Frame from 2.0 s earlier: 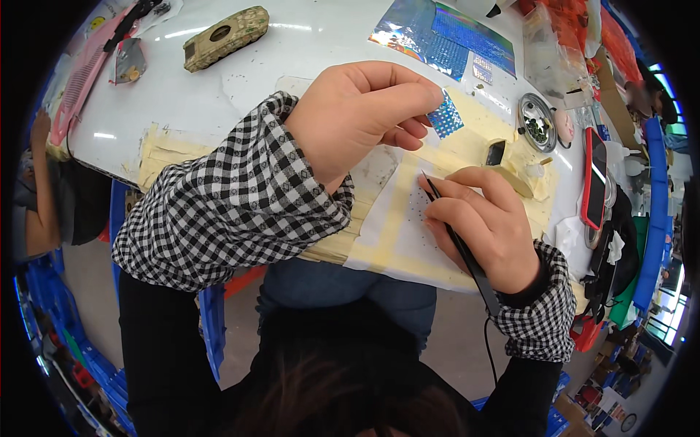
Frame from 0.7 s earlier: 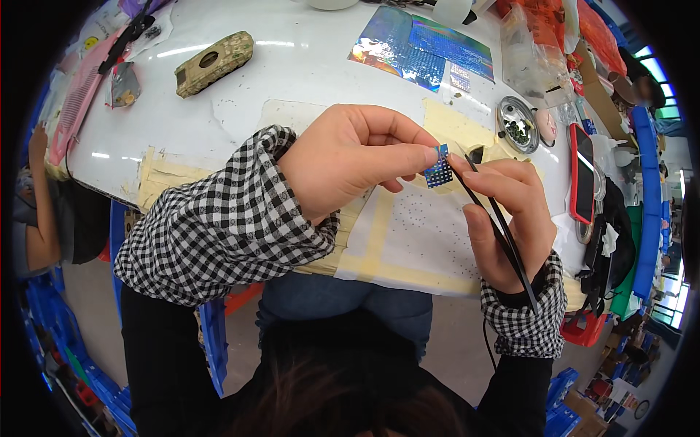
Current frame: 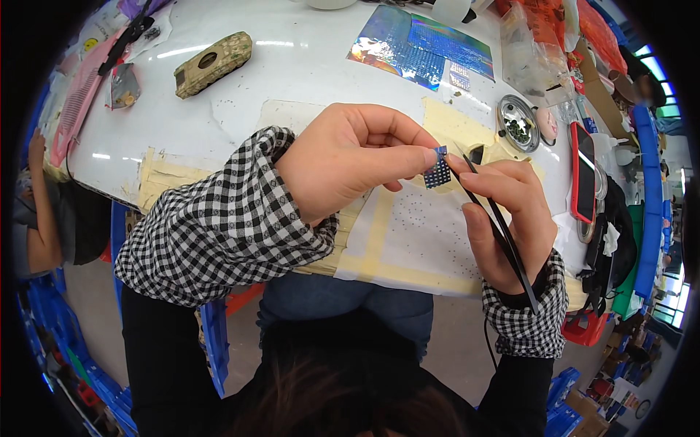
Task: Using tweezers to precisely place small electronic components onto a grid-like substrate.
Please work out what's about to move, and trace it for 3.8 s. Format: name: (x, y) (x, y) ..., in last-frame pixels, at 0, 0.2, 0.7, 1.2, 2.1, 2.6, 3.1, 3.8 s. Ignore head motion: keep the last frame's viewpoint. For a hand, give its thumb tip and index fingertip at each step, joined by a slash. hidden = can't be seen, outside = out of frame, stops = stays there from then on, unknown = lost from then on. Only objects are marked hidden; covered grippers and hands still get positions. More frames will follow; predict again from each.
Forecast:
small blue holographic grid sheet: (436, 169) (437, 171) (438, 174) (437, 171) (432, 141) (436, 138) (440, 167) (436, 169)
black tweezers: (500, 233) (498, 235) (489, 242) (470, 249) (469, 287) (455, 299) (512, 233) (499, 234)
left hand: (435, 160)/(434, 156) (435, 156)/(435, 158) (434, 153)/(437, 159) (434, 151)/(437, 160) (422, 122)/(429, 129) (428, 130)/(433, 128) (432, 158)/(433, 153) (435, 152)/(435, 154)
right hand: (462, 205)/(471, 175) (460, 208)/(470, 179) (451, 214)/(461, 180) (438, 218)/(442, 182) (438, 273)/(435, 250) (439, 285)/(436, 264) (479, 211)/(478, 176) (469, 206)/(465, 180)

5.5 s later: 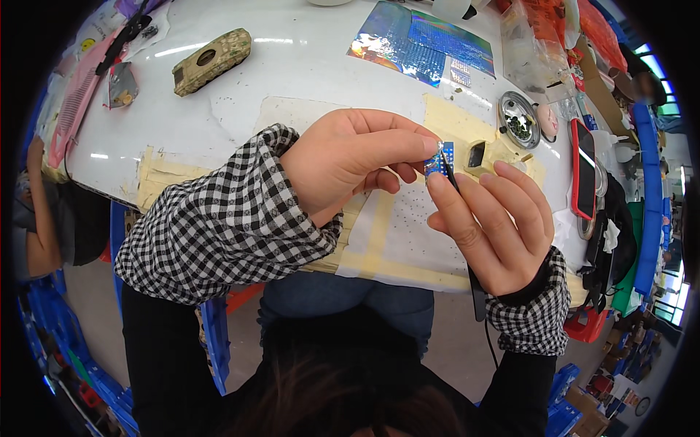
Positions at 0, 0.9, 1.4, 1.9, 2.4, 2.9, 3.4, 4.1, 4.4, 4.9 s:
small blue holographic grid sheet: (440, 161) (430, 124) (436, 124) (441, 162) (439, 165) (439, 166) (440, 163) (450, 180) (453, 182) (447, 152)
black tweezers: (467, 235) (442, 273) (449, 283) (501, 230) (495, 232) (493, 235) (491, 235) (525, 206) (520, 209) (542, 226)
left hand: (428, 140)/(434, 150) (419, 107)/(424, 114) (425, 111)/(431, 112) (434, 149)/(435, 147) (433, 148)/(435, 150) (433, 147)/(437, 151) (430, 140)/(434, 148) (436, 177)/(439, 166) (435, 181)/(438, 167) (400, 162)/(434, 156)
right hand: (442, 206)/(442, 179) (426, 254)/(414, 235) (429, 261)/(433, 244) (472, 203)/(469, 179) (468, 201)/(464, 182) (464, 203)/(461, 184) (463, 204)/(461, 183) (468, 189)/(482, 176) (467, 190)/(477, 180) (485, 226)/(505, 168)

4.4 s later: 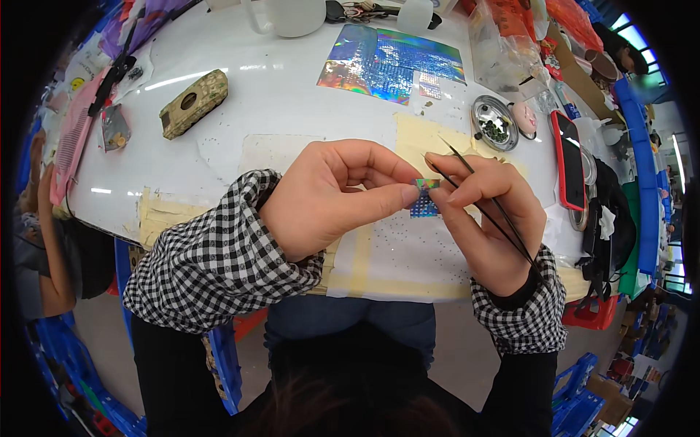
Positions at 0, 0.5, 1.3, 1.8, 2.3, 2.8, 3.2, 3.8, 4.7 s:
small blue holographic grid sheet: (425, 198) (415, 171) (420, 181) (419, 184) (420, 188) (416, 191) (418, 195) stops
black tweezers: (495, 215) (517, 230) (521, 243) (503, 238) (490, 239) (487, 241) (487, 253) (486, 252) hidden
left hand: (407, 199)/(411, 185) (373, 185)/(400, 178) (379, 194)/(399, 182) (398, 172)/(405, 175) (402, 175)/(406, 181) stops
right hand: (441, 204)/(448, 194) (460, 238)/(471, 179) (462, 251)/(479, 217) (445, 234)/(468, 201) (434, 232)/(456, 200) (434, 229)/(452, 203) (431, 242)/(456, 211) (432, 239)/(454, 213) unknown

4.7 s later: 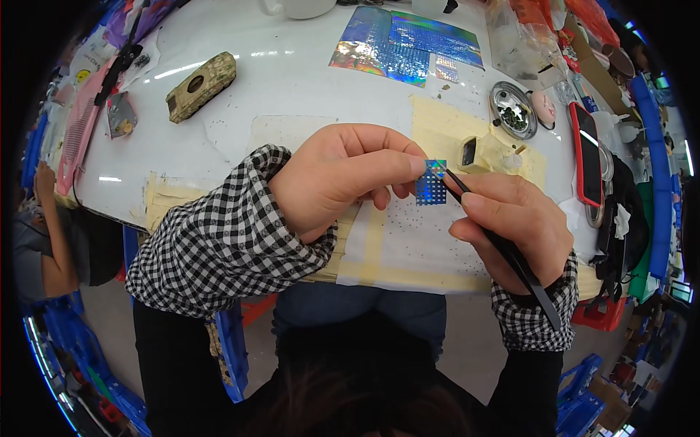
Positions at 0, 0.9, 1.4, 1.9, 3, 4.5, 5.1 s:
small blue holographic grid sheet: (431, 182) (430, 180) (431, 179) (432, 180) (419, 125) (433, 166) (432, 167)
black tweezers: hidden (503, 244) (470, 259) (460, 254) (430, 297) (493, 239) (494, 242)
left hand: (420, 161)/(423, 170) (421, 164)/(422, 169) (416, 153)/(422, 168) (417, 153)/(421, 169) (403, 112)/(410, 122) (420, 153)/(425, 156) (420, 154)/(425, 156)

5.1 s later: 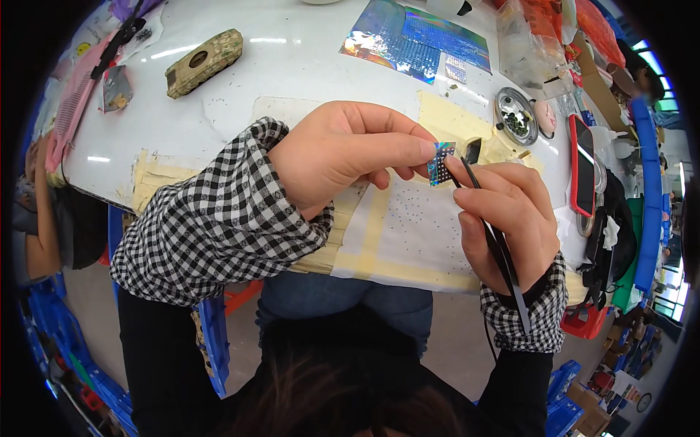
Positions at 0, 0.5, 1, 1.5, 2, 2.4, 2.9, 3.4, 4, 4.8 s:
small blue holographic grid sheet: (441, 164) (442, 164) (442, 159) (451, 164) (460, 181) (478, 156) (448, 114) (452, 136) (451, 142) (451, 146)
black tweezers: (497, 243) (486, 249) (505, 242) (519, 230) (522, 234) (541, 230) (526, 223) (500, 227) (496, 236) (492, 235)
left hand: (431, 149)/(433, 152) (431, 150)/(432, 155) (431, 145)/(431, 151) (435, 154)/(440, 155) (449, 181)/(447, 180) (459, 162)/(452, 158) (432, 114)/(428, 122) (433, 139)/(431, 143) (434, 140)/(431, 147) (435, 147)/(432, 154)
right hand: (458, 209)/(464, 191) (455, 204)/(460, 193) (462, 213)/(473, 196) (473, 215)/(479, 189) (503, 216)/(496, 193) (529, 220)/(525, 184) (493, 200)/(499, 181) (460, 198)/(470, 174) (457, 212)/(465, 188) (456, 210)/(464, 189)

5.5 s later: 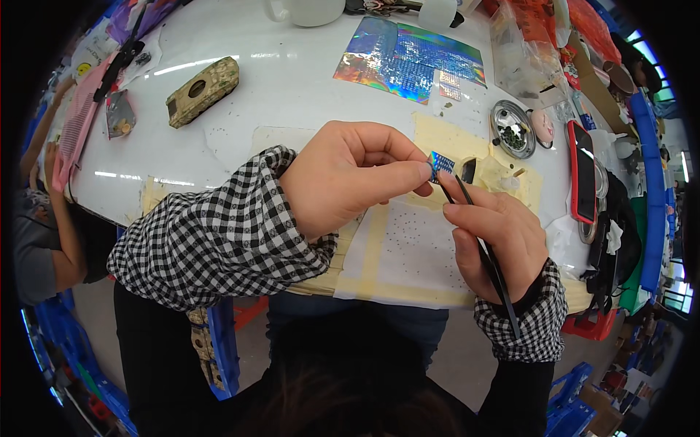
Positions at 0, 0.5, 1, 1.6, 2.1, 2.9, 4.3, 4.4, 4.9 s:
black tweezers: (485, 251) (484, 253) (481, 260) (484, 258) (484, 256) (466, 264) stops
right hand: (452, 225)/(455, 210) (450, 223)/(456, 210) (447, 227)/(455, 210) (447, 229)/(455, 212) (452, 227)/(457, 213) (433, 237)/(441, 194) (433, 241)/(442, 196) stops

